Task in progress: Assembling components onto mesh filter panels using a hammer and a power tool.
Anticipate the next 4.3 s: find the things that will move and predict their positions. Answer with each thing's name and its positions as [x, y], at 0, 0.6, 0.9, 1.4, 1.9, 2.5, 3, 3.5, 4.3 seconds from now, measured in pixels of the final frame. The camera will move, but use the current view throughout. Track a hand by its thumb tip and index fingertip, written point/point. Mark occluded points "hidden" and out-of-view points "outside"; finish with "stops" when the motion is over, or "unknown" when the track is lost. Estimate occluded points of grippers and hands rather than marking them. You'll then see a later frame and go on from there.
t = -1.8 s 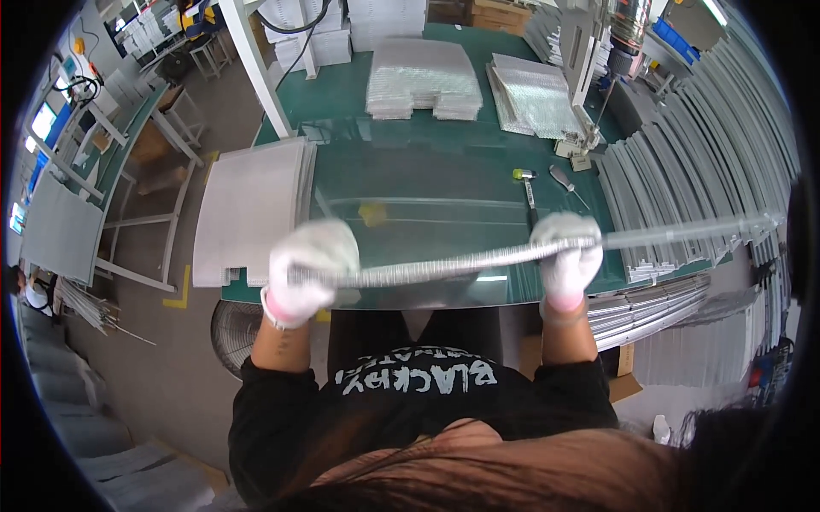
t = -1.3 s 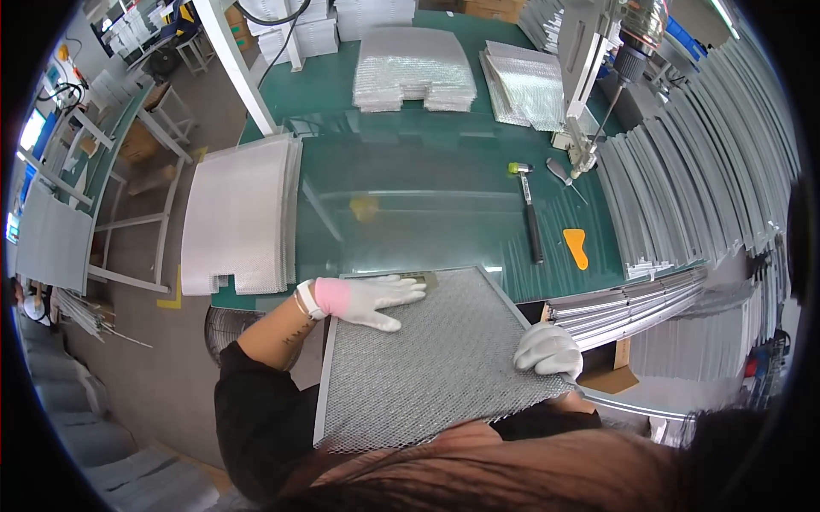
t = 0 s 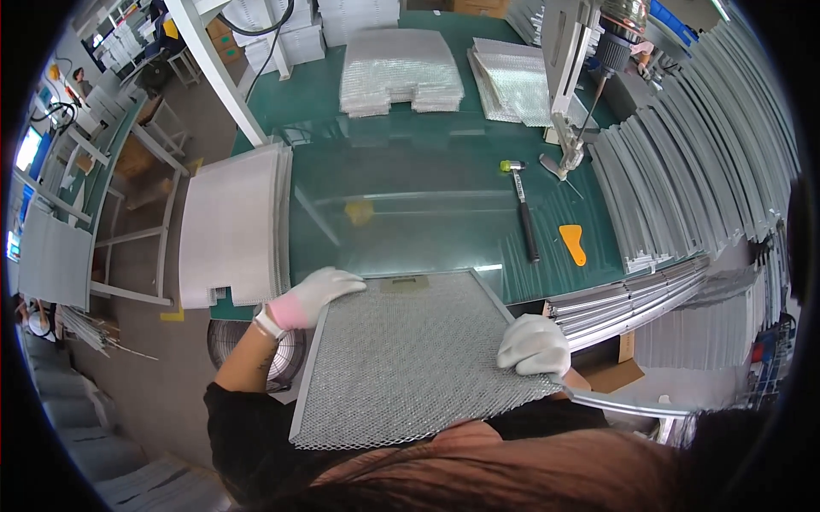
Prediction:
aluminum-framed mesh filter panel: [407, 355] [401, 348] [409, 326] [410, 260] [393, 248] [393, 230] [379, 254] [363, 243] [364, 237]
left hand: [346, 315]/[365, 292] [434, 288]/[449, 267] [376, 278]/[396, 279] [300, 288]/[291, 277] [287, 251]/[284, 244] [287, 205]/[282, 191] [296, 223]/[282, 210] [304, 191]/[241, 181] [268, 183]/[250, 165]
right hand: [523, 384]/[517, 370] [532, 371]/[516, 349] [514, 327]/[516, 310] [529, 219]/[520, 208] [513, 203]/[576, 160] [523, 194]/[492, 156] [442, 220]/[411, 211] [429, 201]/[364, 176] [418, 193]/[354, 172]

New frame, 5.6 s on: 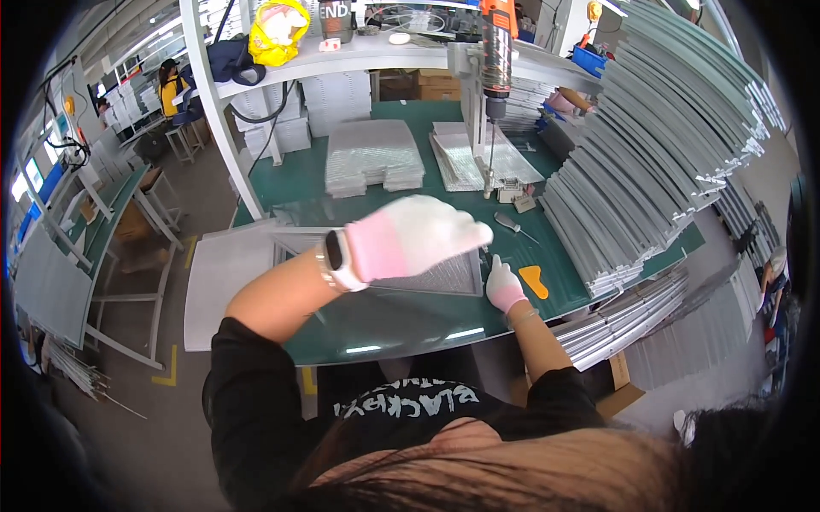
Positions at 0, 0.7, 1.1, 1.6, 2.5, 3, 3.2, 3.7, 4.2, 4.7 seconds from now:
aluminum-framed mesh filter panel: [391, 276] [385, 241] [382, 243] [380, 242] [377, 246] [377, 238] stops
black-handled hammer with yellow-green tip: [488, 260] [616, 223] [597, 240] [528, 250] [492, 274] stops
orange power screwdriver with gray screw feeder: [488, 70] [488, 70] [488, 70] [488, 70] [482, 78] [477, 109] [474, 110] [463, 120] [456, 138] [474, 131]
left hand: [456, 247]/[461, 240] [475, 245]/[458, 224] [470, 251]/[457, 226] [471, 246]/[457, 224] [477, 243]/[459, 251] [480, 233]/[470, 227] [479, 234]/[471, 229] [479, 234]/[470, 232] [477, 243]/[474, 221] [476, 243]/[471, 229]
right hand: [494, 275]/[497, 256] [596, 280]/[618, 232] [566, 293]/[580, 254] [558, 301]/[552, 258] [501, 60]/[523, 25] [529, 45]/[518, 54] [525, 52]/[515, 64] [496, 87]/[476, 85] [491, 99]/[440, 78] [498, 101]/[455, 80]

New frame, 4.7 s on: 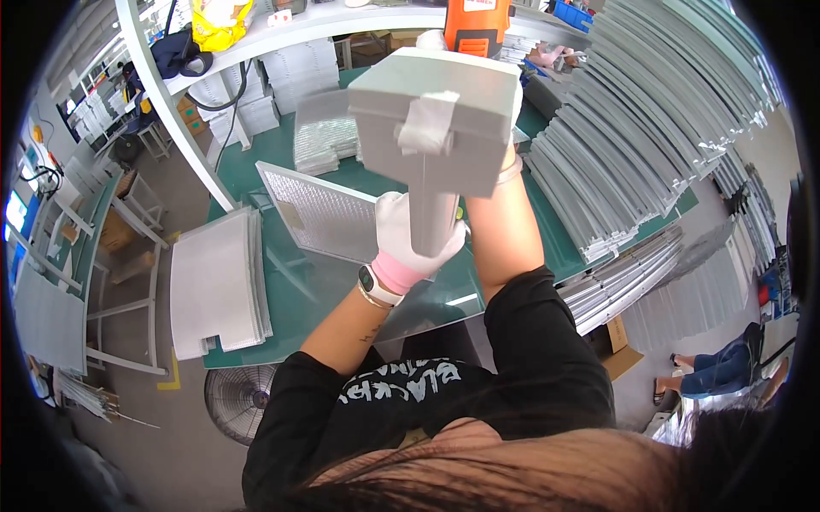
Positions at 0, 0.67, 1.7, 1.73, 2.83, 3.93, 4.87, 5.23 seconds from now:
aluminum-framed mesh filter panel: [348, 221] [376, 305] [404, 340] [404, 340] [405, 330] [438, 351] [430, 348] [364, 285]
orange power screwdriver with gray screw feeder: [448, 96] [570, 65] [444, 142] [447, 144] [466, 136] [422, 230] [417, 208] [491, 51]
left hand: [460, 220]/[453, 204] [351, 393]/[356, 388] [371, 225]/[377, 178] [362, 226]/[376, 183] [381, 278]/[375, 265] [422, 345]/[417, 329] [418, 334]/[411, 315] [349, 213]/[330, 216]
right hand: [475, 59]/[423, 38] outside [509, 110]/[479, 83] [514, 103]/[482, 81] [549, 76]/[514, 77] [481, 200]/[442, 169] [475, 148]/[429, 139] [487, 21]/outside

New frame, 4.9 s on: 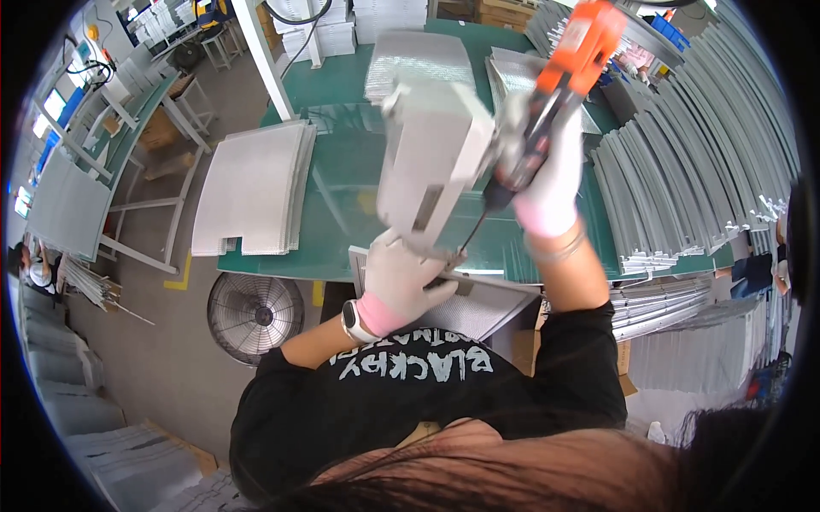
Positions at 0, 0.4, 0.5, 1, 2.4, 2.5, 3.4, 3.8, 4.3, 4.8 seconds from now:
aluminum-framed mesh filter panel: [455, 302] [409, 218] [403, 200] [410, 185] [402, 171] [401, 171] [411, 163] [394, 204] [746, 189] hidden
black-handled hammer with yellow-green tip: [530, 221] [530, 221] [530, 221] [530, 221] [533, 222] [534, 223] [563, 252] [513, 240] stops
orange power screwdriver with gray screw feeder: [493, 147] [597, 26] [629, 30] [616, 31] [584, 26] stops
left hand: [448, 284]/[448, 261] [412, 143]/[392, 142] [409, 111]/[388, 113] [418, 99]/[397, 97] [506, 227]/[488, 203] [505, 228]/[489, 201] [515, 216]/[512, 175] [320, 128]/[312, 161] [325, 178]/[327, 160] [293, 202]/[269, 188]
right hand: [572, 100]/[524, 82] outside outside [618, 35]/outside [535, 243]/[544, 222] [537, 243]/[546, 222] [566, 275]/[567, 243] [513, 256]/[541, 219] [742, 357]/[765, 346] unknown

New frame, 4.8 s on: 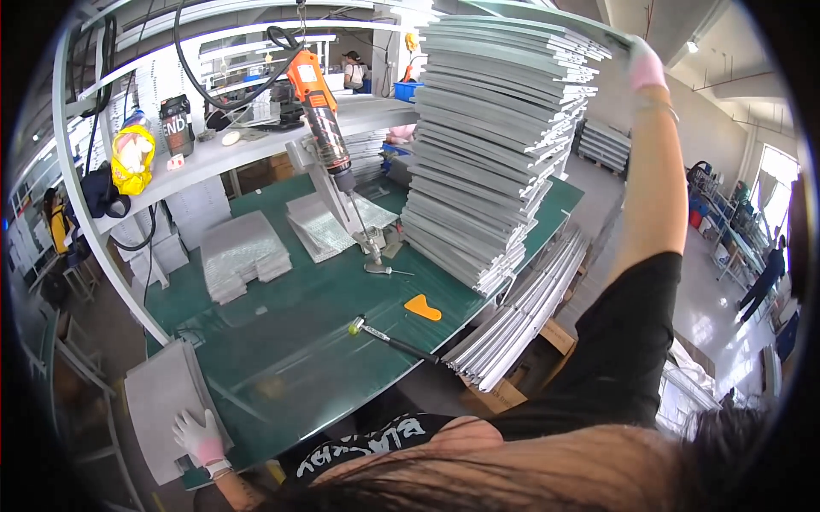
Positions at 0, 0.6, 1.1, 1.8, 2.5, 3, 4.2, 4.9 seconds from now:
aluminum-framed mesh filter panel: [545, 18] [506, 21] [517, 25] [479, 28] hidden hidden hidden hidden
notched metal mesh sheet: [168, 407] [170, 406] [169, 408] [252, 360] [273, 361] [285, 361] stops
notched metal mesh sheet: [242, 248] [242, 248] [242, 248] [242, 248] [242, 248] [238, 248] [240, 204] [281, 352]
left hand: [208, 412]/[184, 408] [212, 436]/[178, 438] [214, 434]/[185, 436] [315, 417]/[292, 413] unknown
right hand: [630, 39]/[620, 37] [576, 30]/[589, 24] [597, 41]/[606, 40] [342, 351]/[331, 332] [273, 256]/[286, 237] [277, 239]/[282, 235] [287, 201]/[288, 185] [348, 364]/[341, 341]

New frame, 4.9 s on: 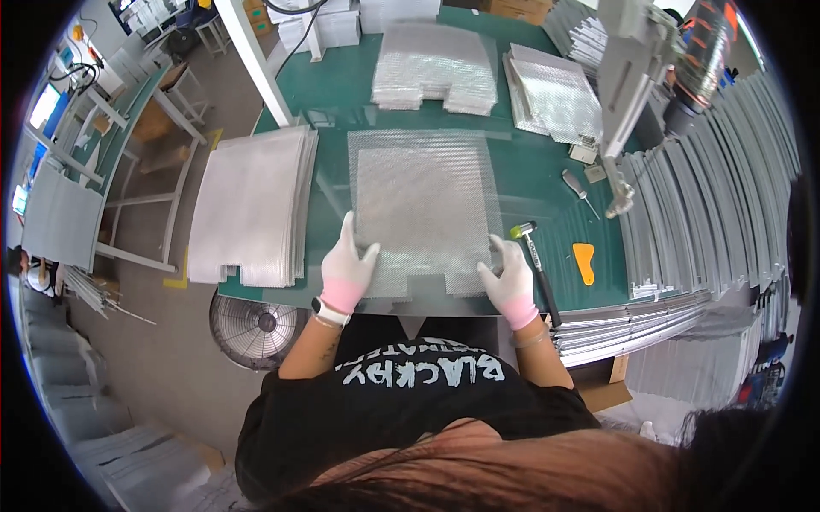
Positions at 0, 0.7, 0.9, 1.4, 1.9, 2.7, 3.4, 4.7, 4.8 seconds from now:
notched metal mesh sheet: [555, 93] [555, 93] [555, 93] [552, 93] [572, 77] [420, 198] [423, 212] [425, 223] [423, 227]
small gray plastic latch: [594, 173] [594, 173] [594, 173] [594, 173] [594, 173] [594, 173] [594, 173] [583, 191] [550, 251]
left hand: [376, 247]/[348, 213] [374, 246]/[349, 211] [374, 244]/[350, 211] [381, 226]/[374, 193] [386, 248]/[372, 210] [378, 241]/[347, 205] [390, 252]/[366, 211] [385, 289]/[397, 295] [386, 286]/[391, 287]
right hand: [482, 266]/[494, 237] [471, 267]/[483, 239] [469, 267]/[481, 239] [545, 137]/[575, 125] [595, 108]/[625, 112] [487, 250]/[515, 207] [474, 258]/[485, 232] [581, 202]/[592, 182] [535, 248]/[543, 246]

